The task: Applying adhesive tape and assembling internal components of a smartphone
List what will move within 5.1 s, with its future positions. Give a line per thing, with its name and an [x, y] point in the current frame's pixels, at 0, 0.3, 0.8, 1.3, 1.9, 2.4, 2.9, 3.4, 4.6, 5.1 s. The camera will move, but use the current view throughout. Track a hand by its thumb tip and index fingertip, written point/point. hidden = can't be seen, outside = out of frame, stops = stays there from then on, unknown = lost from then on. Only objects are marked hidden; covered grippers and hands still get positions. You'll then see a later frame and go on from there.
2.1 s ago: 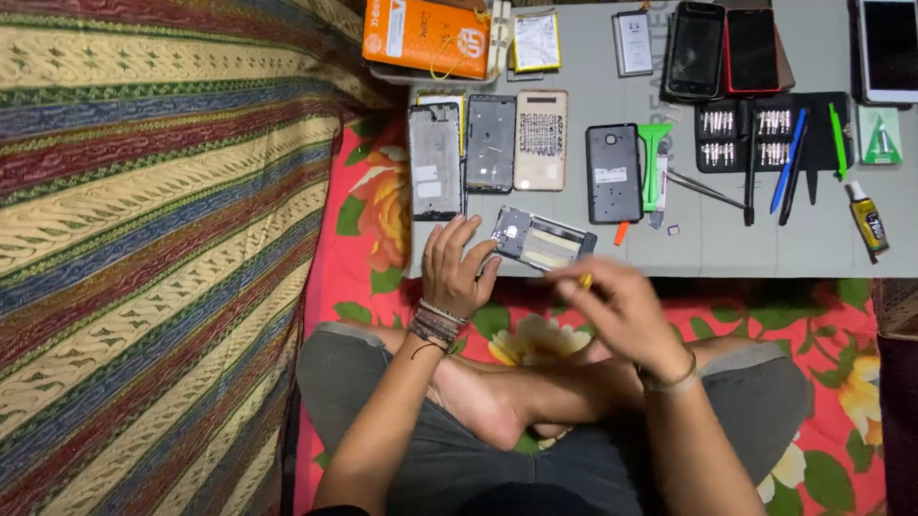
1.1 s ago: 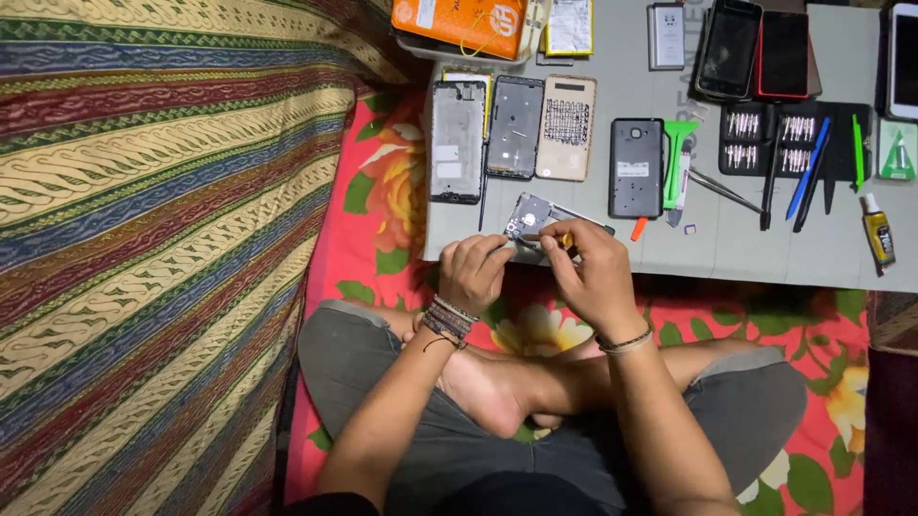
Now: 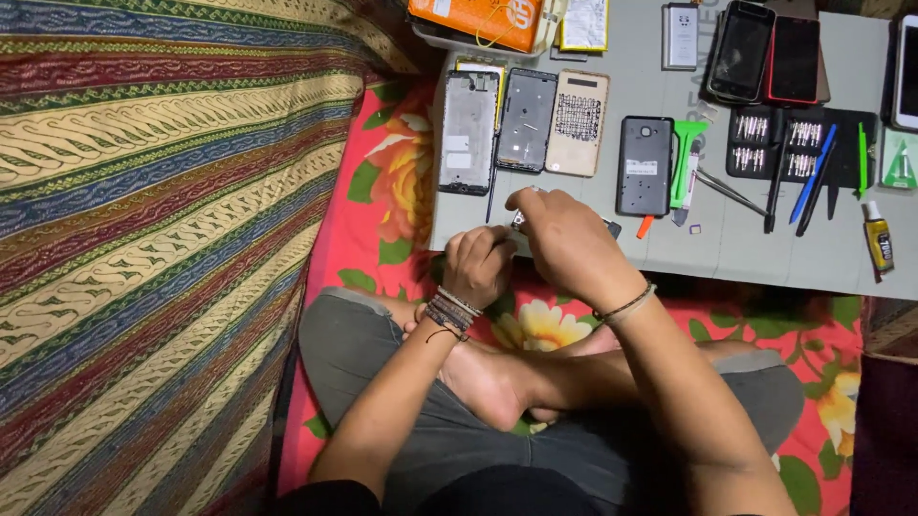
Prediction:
gold precision screwdriver: hidden hidden hidden hidden hidden hidden [559, 221] [591, 233] [708, 219] [583, 219]
left hand: [513, 245]/[515, 246] [513, 243]/[514, 245] [513, 244]/[512, 245] [514, 244]/[514, 245] [516, 245]/[516, 246] [517, 245]/[517, 246] [515, 245]/[518, 242] [539, 232]/[537, 215] [577, 174]/[580, 154] [498, 255]/[498, 243]
right hand: [527, 223]/[521, 204] [532, 218]/[529, 208] [531, 224]/[523, 208] [535, 219]/[528, 212] [538, 218]/[532, 206] [540, 223]/[537, 213] [569, 232]/[566, 220] [592, 238]/[594, 228] [721, 227]/[722, 221] [577, 224]/[578, 218]

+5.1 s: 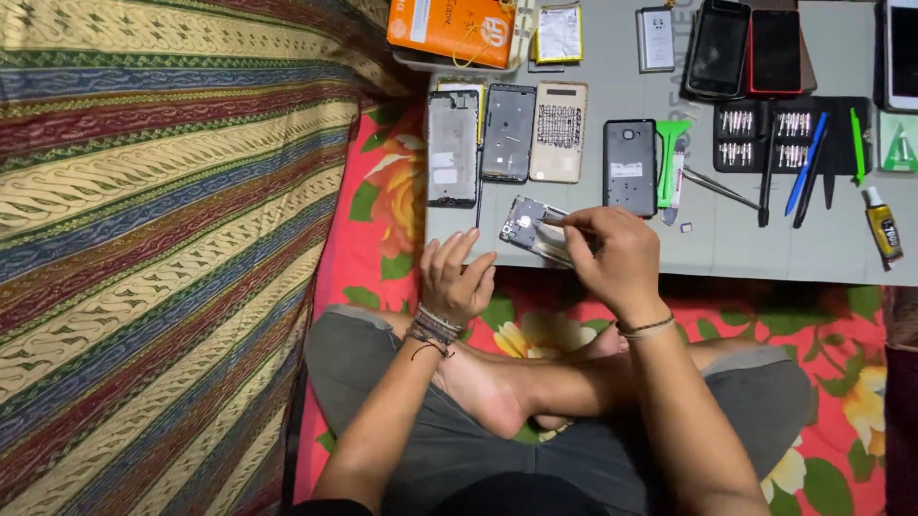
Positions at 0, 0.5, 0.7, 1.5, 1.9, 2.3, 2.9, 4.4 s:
gold precision screwdriver: [571, 225] [563, 218] [566, 217] [544, 198] hidden hidden hidden [545, 198]
left hand: [494, 265]/[494, 253] [512, 279]/[519, 253] stops
right hand: [566, 230]/[565, 224] [567, 224]/[566, 219] [572, 218]/[569, 212] [548, 194]/[556, 197] [530, 183]/[536, 182] [534, 188]/[531, 183] [522, 193]/[525, 176] [553, 199]/[545, 193]

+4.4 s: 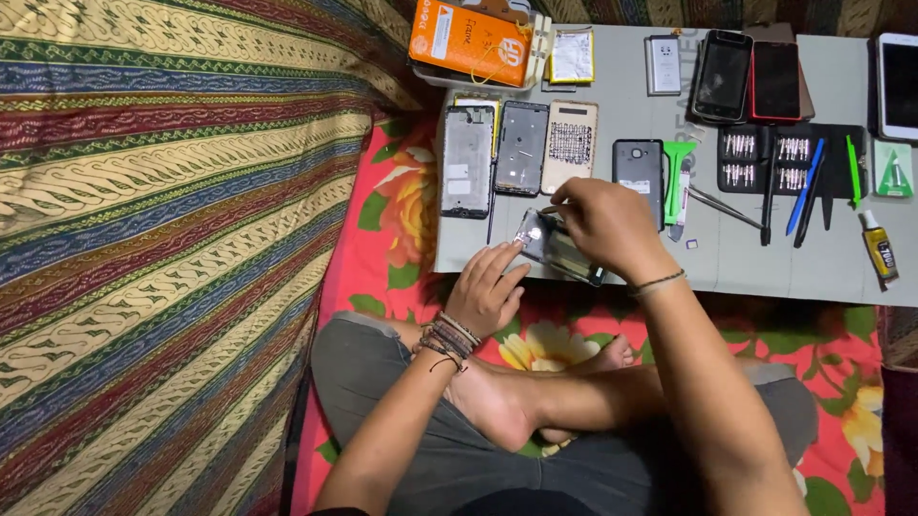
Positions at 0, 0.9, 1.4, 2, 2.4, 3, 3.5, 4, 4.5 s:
gold precision screwdriver: [562, 209] [628, 239] [720, 230] [707, 229] [573, 223] [554, 231] [550, 233] hidden hidden
left hand: [522, 284]/[530, 261] [595, 220]/[594, 217] [643, 206]/[637, 201] [520, 261]/[522, 244] [521, 293]/[525, 264] [522, 294]/[528, 263] [521, 296]/[529, 266] [518, 299]/[525, 275] [522, 297]/[524, 273]
right hand: [570, 211]/[562, 204] [638, 238]/[635, 232] [730, 235]/[731, 229] [717, 235]/[722, 230] [568, 234]/[569, 219] [555, 236]/[553, 228] [556, 237]/[554, 228] [531, 220]/[518, 212] [545, 217]/[532, 214]

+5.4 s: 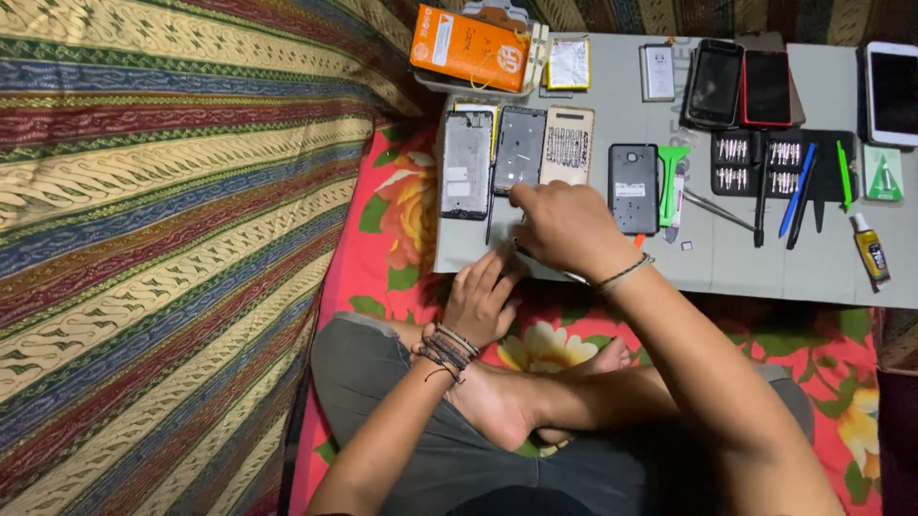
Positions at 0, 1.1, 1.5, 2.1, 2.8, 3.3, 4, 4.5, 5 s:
gold precision screwdriver: hidden [582, 240] [609, 253] [687, 234] [591, 225] [548, 216] hidden hidden hidden
left hand: [516, 295]/[517, 274] [518, 281]/[517, 257] [566, 240]/[568, 238] [621, 206]/[620, 199] [528, 286]/[531, 264] [523, 288]/[521, 263] [521, 284]/[517, 266] stops
right hand: [523, 229]/[523, 205] [593, 242]/[590, 235] [618, 253]/[615, 245] [696, 235]/[696, 230] [590, 230]/[591, 221] [548, 222]/[545, 215] [527, 183]/[530, 178] [530, 198]/[526, 179] [532, 191]/[523, 186]

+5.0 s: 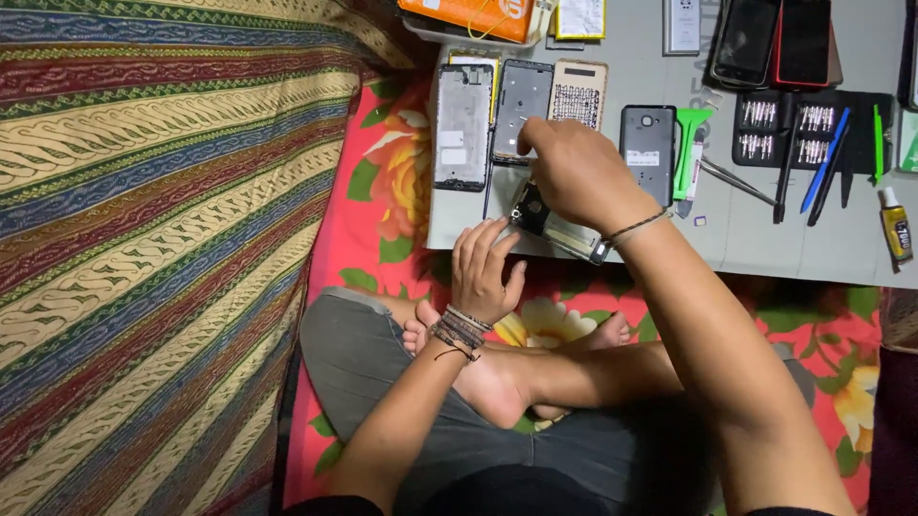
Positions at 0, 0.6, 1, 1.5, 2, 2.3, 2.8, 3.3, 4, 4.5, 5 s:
gold precision screwdriver: hidden hidden hidden [550, 169] [577, 178] [617, 199] [693, 206] [700, 203] [703, 211] [610, 253] [596, 220]
left hand: [525, 259]/[519, 234] [526, 260]/[520, 235] [526, 259]/[520, 234] [526, 260]/[521, 232] [525, 258]/[520, 231] [525, 258]/[520, 236] [665, 186]/[682, 156] [662, 168]/[660, 165] [574, 251]/[585, 222] [547, 298]/[551, 281] [529, 289]/[534, 278]
right hand: [543, 157]/[533, 150] [541, 170]/[540, 150] [547, 165]/[541, 153] [555, 169]/[552, 158] [582, 174]/[583, 167] [623, 197]/[627, 191] [713, 208]/[712, 201] [717, 206]/[716, 200] [705, 216]/[713, 206] [597, 285]/[601, 265] [550, 258]/[583, 217]

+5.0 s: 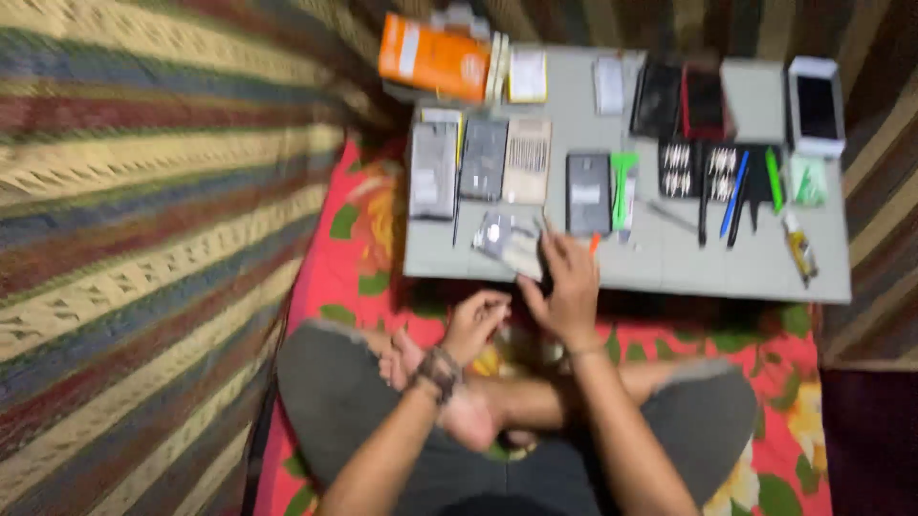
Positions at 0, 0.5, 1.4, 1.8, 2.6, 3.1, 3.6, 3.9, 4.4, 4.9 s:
opened smartphone chassis with tape strips: [514, 247] [513, 259] [501, 261] [508, 290] [491, 320] [493, 322] [496, 319] [493, 307] stops
gold precision screwdriver: [554, 241] [562, 246] [584, 260] [578, 236] [539, 238] [568, 234] [581, 245] [562, 258] stops
left hand: [504, 311]/[508, 302] [479, 266]/[506, 265] [451, 239]/[523, 240] [472, 262]/[520, 255] [472, 285]/[497, 267] [464, 272]/[529, 258] [463, 285]/[515, 248] [459, 273]/[504, 237] [454, 272]/[513, 256] [450, 269]/[511, 265]
right hand: [518, 277]/[542, 238] [507, 286]/[551, 253] [558, 302]/[579, 267] [546, 282]/[573, 243] [514, 296]/[531, 252] [539, 287]/[564, 243] [567, 297]/[585, 247] [559, 308]/[566, 257] [549, 318]/[555, 266] [572, 311]/[567, 266]

